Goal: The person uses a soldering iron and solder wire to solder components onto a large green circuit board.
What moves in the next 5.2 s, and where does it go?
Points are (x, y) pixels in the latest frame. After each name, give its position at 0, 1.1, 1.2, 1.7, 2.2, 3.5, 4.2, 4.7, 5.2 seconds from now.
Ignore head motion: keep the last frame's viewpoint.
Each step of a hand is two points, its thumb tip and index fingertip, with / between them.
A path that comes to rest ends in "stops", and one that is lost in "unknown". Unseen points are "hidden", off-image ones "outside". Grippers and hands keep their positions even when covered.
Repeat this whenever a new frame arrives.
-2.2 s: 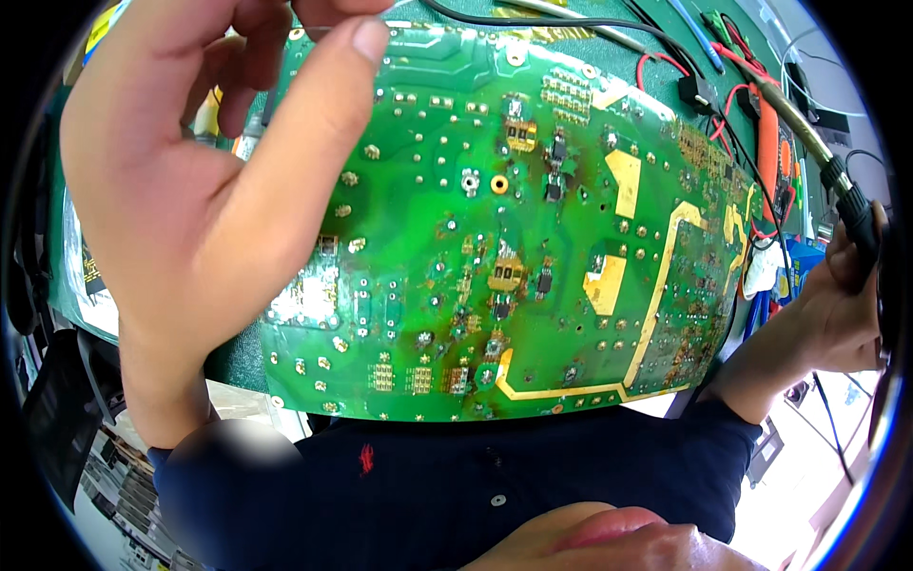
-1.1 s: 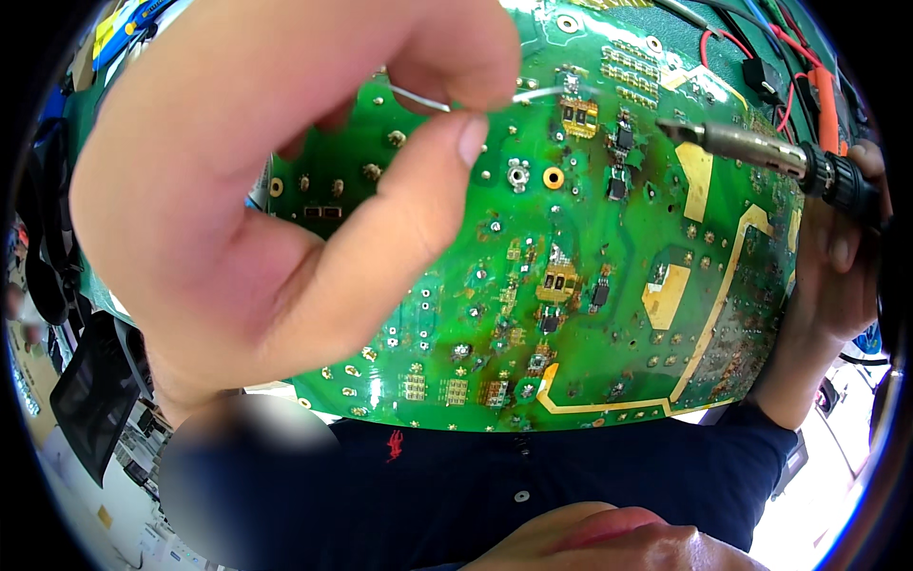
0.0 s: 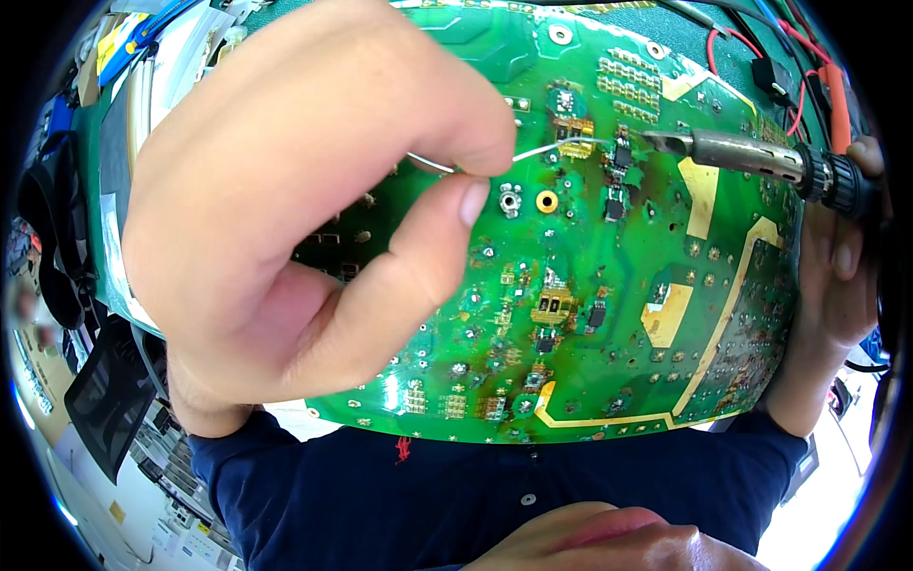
soldering iron with black handle: (807, 171) (832, 236) (816, 228) (806, 230) (811, 226) (806, 226) (796, 220) (780, 229) (775, 229)
thin silver solder wire: (499, 163) (385, 58) (381, 50) (376, 55) (351, 59) (326, 77) (329, 76) (300, 105) (295, 110)
left hand: (458, 190)/(508, 147) (354, 89)/(367, 3) (350, 87)/(363, 1) (343, 93)/(356, 14) (330, 96)/(332, 12) (308, 106)/(305, 34) (318, 110)/(316, 38) (290, 137)/(282, 70) (284, 137)/(276, 71)

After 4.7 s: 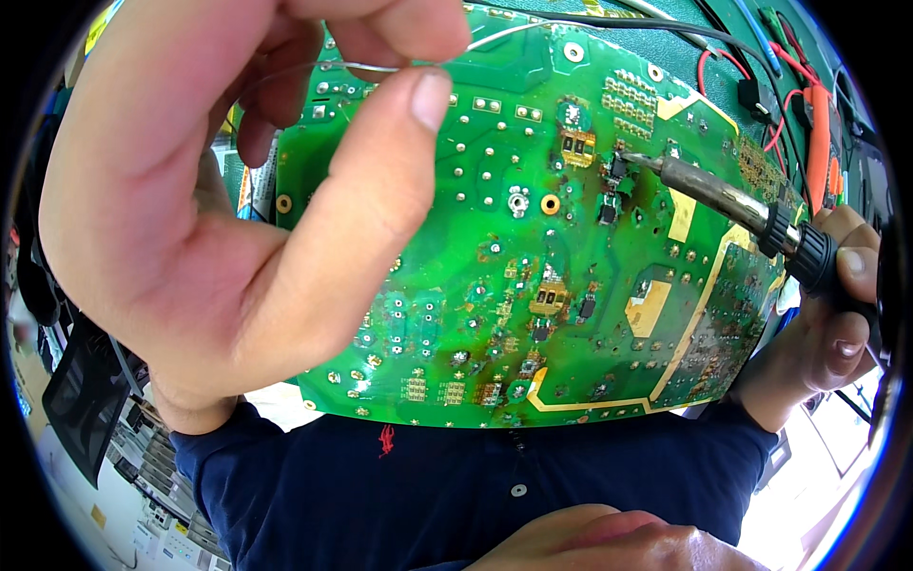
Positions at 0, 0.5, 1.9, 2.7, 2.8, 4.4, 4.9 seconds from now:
soldering iron with black handle: (776, 230) (773, 230) (762, 228) (721, 278) (723, 279) hidden (788, 237)
thin silver solder wire: (455, 57) (446, 60) (424, 72) (426, 74) (431, 70) (458, 70) (520, 75)
left hand: (425, 86)/(449, 15) (416, 85)/(439, 15) (394, 97)/(412, 39) (395, 98)/(412, 41) (392, 97)/(412, 39) (401, 100)/(430, 24) (464, 100)/(518, 33)
right hand: (842, 366)/(848, 246) (842, 359)/(844, 243) (830, 363)/(834, 251) (737, 418)/(771, 365) (738, 418)/(773, 369) unknown

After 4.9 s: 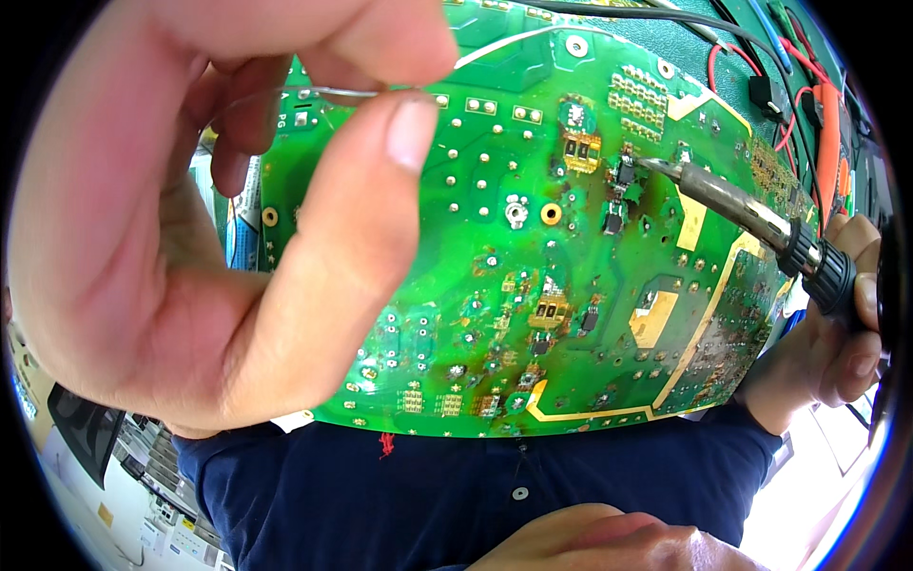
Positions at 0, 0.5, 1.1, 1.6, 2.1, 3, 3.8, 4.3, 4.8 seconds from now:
thin silver solder wire: (445, 74) (407, 66) (362, 59) (371, 60) (368, 60) (362, 61) (368, 61) stops
right hand: (863, 370)/(859, 284) (843, 389)/(855, 297) (863, 400)/(863, 301) (848, 404)/(862, 290) (843, 409)/(858, 295) (848, 396)/(856, 295) (856, 398)/(859, 304) (841, 408)/(858, 302) (854, 414)/(867, 319)

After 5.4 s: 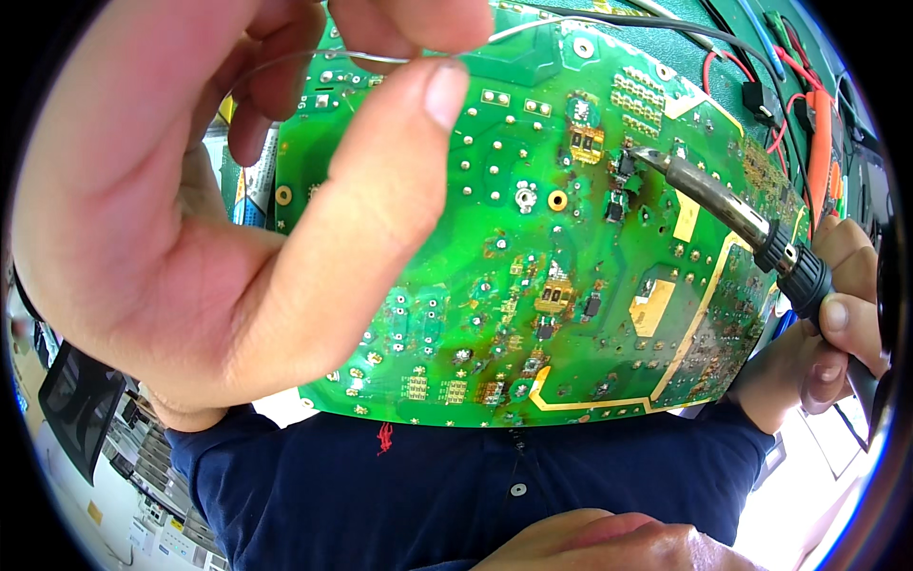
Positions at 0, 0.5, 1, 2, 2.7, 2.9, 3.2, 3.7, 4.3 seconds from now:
soldering iron with black handle: (772, 246) (772, 244) (775, 243) (765, 245) (749, 261) (744, 267) (754, 261) (756, 256) (749, 260)
right hand: (824, 373)/(835, 304) (822, 397)/(833, 308) (822, 385)/(834, 300) (806, 382)/(821, 313) (779, 396)/(797, 345) (766, 395)/(788, 350) (775, 374)/(798, 347) (783, 364)/(799, 344) (770, 364)/(790, 350)

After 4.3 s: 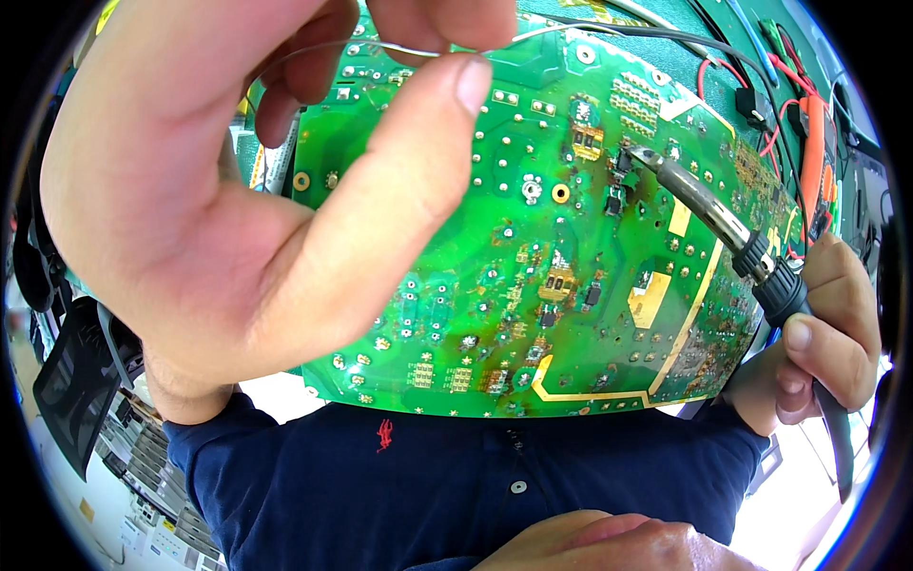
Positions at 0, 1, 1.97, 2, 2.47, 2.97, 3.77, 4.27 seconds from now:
soldering iron with black handle: (750, 254) (768, 149) (819, 167) (821, 169) (841, 158) (848, 164) (861, 177) (803, 178)
thin silver solder wire: (498, 47) (444, 64) (424, 74) (422, 75) (539, 34) (546, 0) outside hidden
left hand: (446, 70)/(475, 4) (415, 84)/(449, 29) (392, 90)/(429, 44) (402, 87)/(441, 40) (471, 39)/outside (516, 24)/outside (526, 7)/outside (456, 30)/outside
right hand: (773, 355)/(793, 338) (819, 230)/(824, 180) unknown

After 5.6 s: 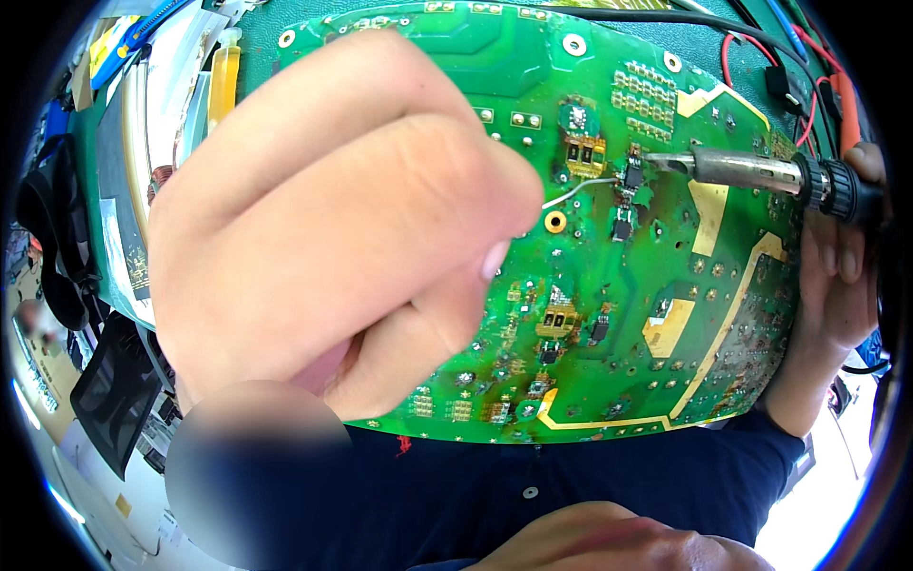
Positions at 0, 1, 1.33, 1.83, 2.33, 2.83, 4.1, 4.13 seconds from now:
soldering iron with black handle: (807, 183) (802, 176) (787, 180) (775, 135) (778, 112) (769, 121) (760, 116) (760, 116)
thin silver solder wire: (548, 204) (518, 196) (453, 198) (399, 182) (396, 177) (393, 172) (380, 173) (380, 172)
left hand: (489, 229)/(537, 196) (468, 224)/(505, 188) (411, 223)/(442, 176) (379, 201)/(400, 155) unknown

